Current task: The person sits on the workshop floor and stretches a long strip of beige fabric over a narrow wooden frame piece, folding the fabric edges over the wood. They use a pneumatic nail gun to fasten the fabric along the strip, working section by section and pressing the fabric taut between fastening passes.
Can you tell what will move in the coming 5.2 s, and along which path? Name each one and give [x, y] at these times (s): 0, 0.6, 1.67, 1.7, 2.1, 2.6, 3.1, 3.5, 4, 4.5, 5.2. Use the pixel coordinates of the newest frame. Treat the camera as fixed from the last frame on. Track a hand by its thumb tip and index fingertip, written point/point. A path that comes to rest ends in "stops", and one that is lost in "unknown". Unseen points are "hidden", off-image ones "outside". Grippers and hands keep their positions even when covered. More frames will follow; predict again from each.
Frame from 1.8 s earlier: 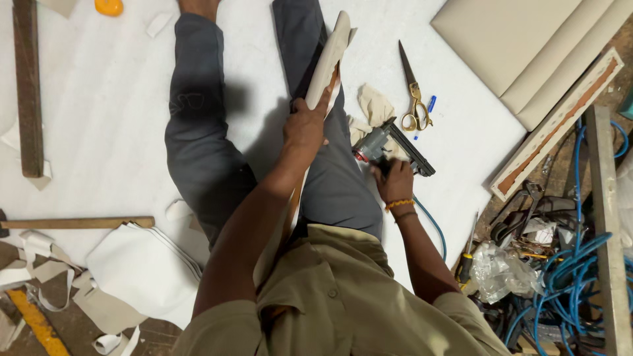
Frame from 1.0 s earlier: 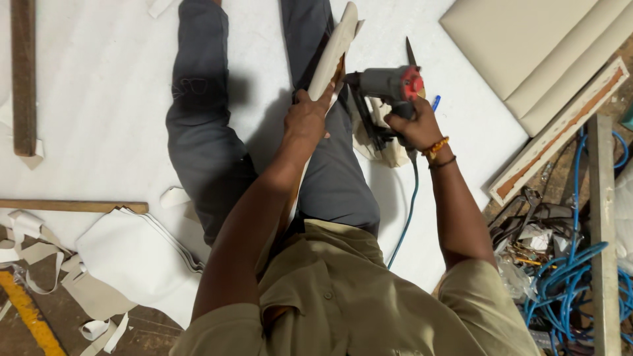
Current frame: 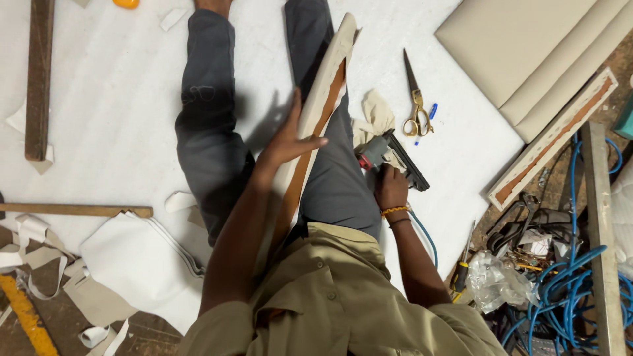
gray and red pneumatic nail gun: [389, 159] [393, 163] [393, 163] [393, 163] [393, 163] [393, 163] [393, 163] [393, 163] [386, 159] [370, 110] [369, 104]
left hand: [328, 141]/[297, 85] [320, 157]/[308, 106] [319, 152]/[317, 95] [318, 153]/[317, 96] [329, 154]/[320, 93] [328, 152]/[325, 87] [319, 145]/[327, 98] [325, 139]/[328, 99] stops
right hand: [379, 174]/[383, 165] [347, 97]/[332, 110] [340, 93]/[335, 106] [339, 93]/[335, 106] [347, 93]/[343, 107] [346, 94]/[343, 105] [337, 92]/[335, 104] [368, 108]/[370, 118] [368, 177]/[381, 168] [378, 133]/[377, 117] [376, 124]/[382, 101]

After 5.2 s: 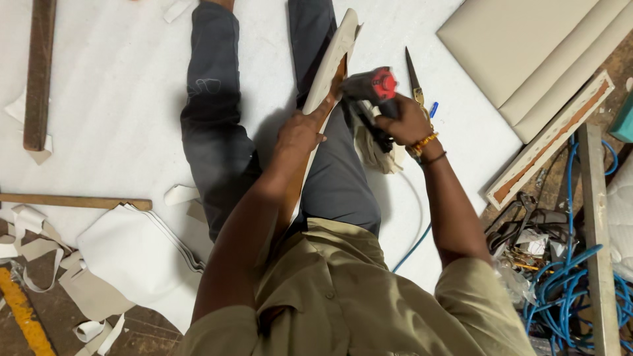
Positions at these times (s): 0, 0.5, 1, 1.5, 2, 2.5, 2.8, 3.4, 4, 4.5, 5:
gray and red pneumatic nail gun: [372, 100] [392, 161] [393, 164] [393, 164] [393, 164] [393, 164] [393, 164] [389, 159] [392, 129] [350, 120] [398, 120]
left hand: [324, 139]/[327, 98] [311, 154]/[297, 112] [322, 154]/[304, 112] [315, 149]/[314, 105] [320, 144]/[305, 104] [315, 140]/[296, 109] [314, 134]/[312, 105] [308, 132]/[317, 110] [311, 130]/[320, 110] [312, 133]/[319, 118] [312, 130]/[321, 109]
right hand: [378, 120]/[383, 98] [381, 179]/[389, 168] [326, 111]/[326, 128] [323, 116]/[323, 128] [319, 114]/[321, 128] [316, 115]/[318, 129] [317, 117]/[320, 129] [373, 165]/[387, 159] [390, 149]/[398, 123] [361, 141]/[359, 121] [396, 143]/[409, 123]

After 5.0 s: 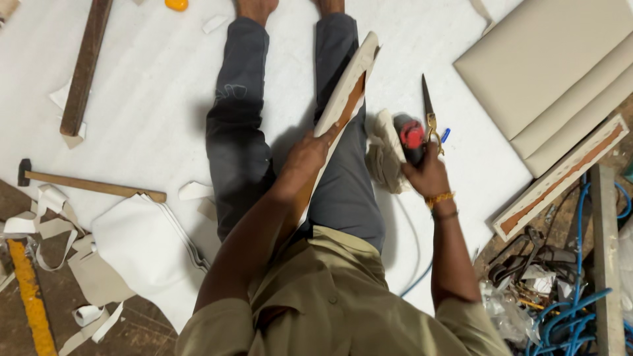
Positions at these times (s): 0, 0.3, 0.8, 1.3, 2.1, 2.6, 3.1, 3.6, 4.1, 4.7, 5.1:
wooden strip wrapped in beige fabric: [316, 153] [314, 153] [290, 168] [199, 111] [269, 13] [322, 75] [279, 103] [268, 74] [256, 71] [261, 74] [268, 62]
gray and red pneumatic nail gun: [409, 141] [401, 191] stops
left hand: [326, 144]/[337, 124] [322, 154]/[304, 121] [294, 169]/[292, 133] [261, 147]/[282, 127] outside/[252, 3] [307, 64]/[306, 77] [245, 68]/[255, 89] [242, 44]/[258, 58] [231, 41]/[231, 58] [231, 42]/[239, 62] [239, 36]/[261, 50]
right hand: [406, 164]/[421, 146] [389, 210]/[396, 198] [370, 152]/[382, 125] [346, 177]/[346, 148] [290, 152]/[305, 133] [294, 156]/[321, 118] [270, 161]/[298, 118] [268, 145]/[285, 93] [261, 137]/[278, 95] [281, 88]/[281, 55] [252, 98]/[281, 35]

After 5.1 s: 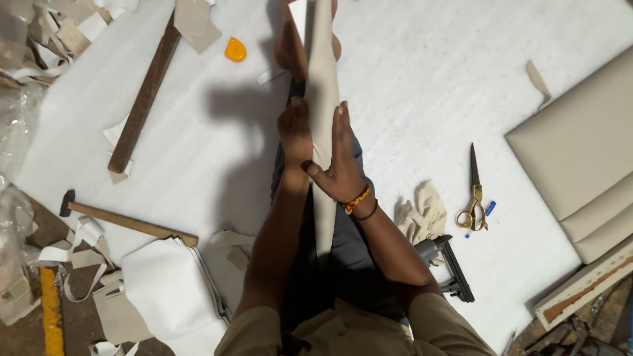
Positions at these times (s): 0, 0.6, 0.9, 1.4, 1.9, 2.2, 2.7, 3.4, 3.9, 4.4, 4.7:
wooden strip wrapped in beige fabric: [321, 129] [330, 129] [325, 132] [329, 131] [348, 157] [349, 136] [349, 138] [357, 147] [374, 142] [378, 151] [371, 147]
gray and red pneumatic nail gun: [442, 265] [442, 265] [442, 265] [442, 265] [442, 265] [442, 265] [442, 265] [431, 254] [479, 186] [387, 150] [414, 143]
left hand: [295, 99]/[314, 112] [302, 91]/[324, 104] [300, 94]/[318, 102] [308, 70]/[316, 93] [349, 98]/[343, 112] [348, 98]/[345, 114] [349, 99]/[343, 113] [367, 99]/[352, 117] [385, 92]/[373, 108] [398, 104]/[389, 109] [379, 91]/[371, 109]
right hand: [302, 166]/[340, 108] [325, 126]/[357, 78] [305, 130]/[339, 78] [321, 84]/[348, 37] [353, 64]/[348, 41] [386, 89]/[348, 72] [346, 109]/[381, 71] [409, 262]/[422, 262] [486, 227]/[494, 182] [426, 190]/[433, 156] [437, 179]/[455, 136]

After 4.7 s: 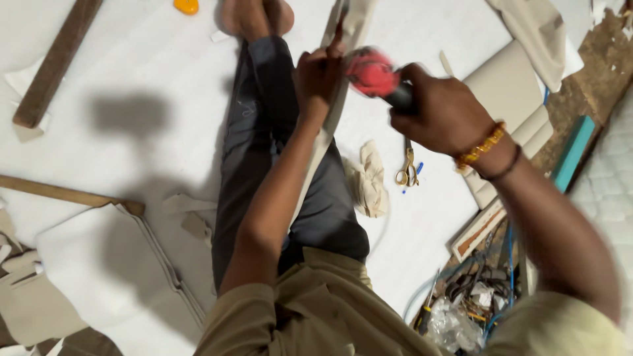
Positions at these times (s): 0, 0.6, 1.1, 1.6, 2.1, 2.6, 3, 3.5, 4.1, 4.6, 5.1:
wooden strip wrapped in beige fabric: [332, 104] [302, 99] [290, 104] [272, 136] [263, 144] [272, 164] [268, 163] [271, 165] [263, 158] [269, 150] [273, 152]
gray and red pneumatic nail gun: [381, 81] [361, 190] stops
left hand: [341, 49]/[332, 68] [298, 82]/[296, 92] [294, 71]/[288, 73] [262, 73]/[263, 95] [255, 86]/[250, 98] [258, 92]/[257, 109] [248, 100]/[252, 116] [245, 108]/[256, 121] [237, 87]/[249, 103] [245, 88]/[253, 102] [248, 88]/[257, 104]
right hand: [397, 116]/[410, 79] [349, 201]/[352, 193] [266, 125]/[287, 77] [256, 144]/[290, 109] [253, 158]/[274, 116] [266, 159]/[273, 123] [258, 161]/[272, 118] [266, 168]/[274, 117] [258, 166]/[269, 114] [262, 146]/[271, 100] [264, 146]/[275, 90]

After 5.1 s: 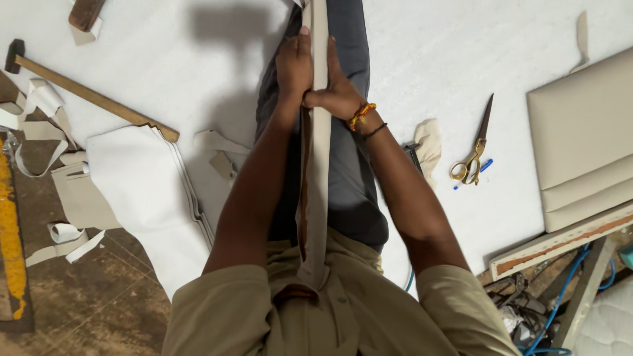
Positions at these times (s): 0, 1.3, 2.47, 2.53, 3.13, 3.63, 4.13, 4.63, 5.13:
wooden strip wrapped in beige fabric: [318, 107] [322, 98] [350, 99] [352, 103] [352, 98] [345, 97] [336, 106] [321, 112] [310, 115]
gray and red pneumatic nail gun: [412, 163] [412, 163] [416, 170] [437, 165] [364, 22] [382, 22] [413, 148] [408, 152] [408, 152]
left hand: [305, 24]/[313, 46] [303, 25]/[314, 47] [343, 29]/[339, 44] [343, 31]/[341, 47] [337, 34]/[339, 48] [329, 32]/[331, 46] [325, 29]/[325, 49] [314, 22]/[313, 45] [305, 44]/[307, 69]
right hand: [307, 99]/[335, 32] [324, 63]/[327, 9] [419, 184]/[429, 179] [433, 178]/[442, 173] [387, 40]/[376, 5] [399, 51]/[410, 11] [398, 155]/[414, 143] [313, 121]/[338, 77] [300, 112]/[326, 75]

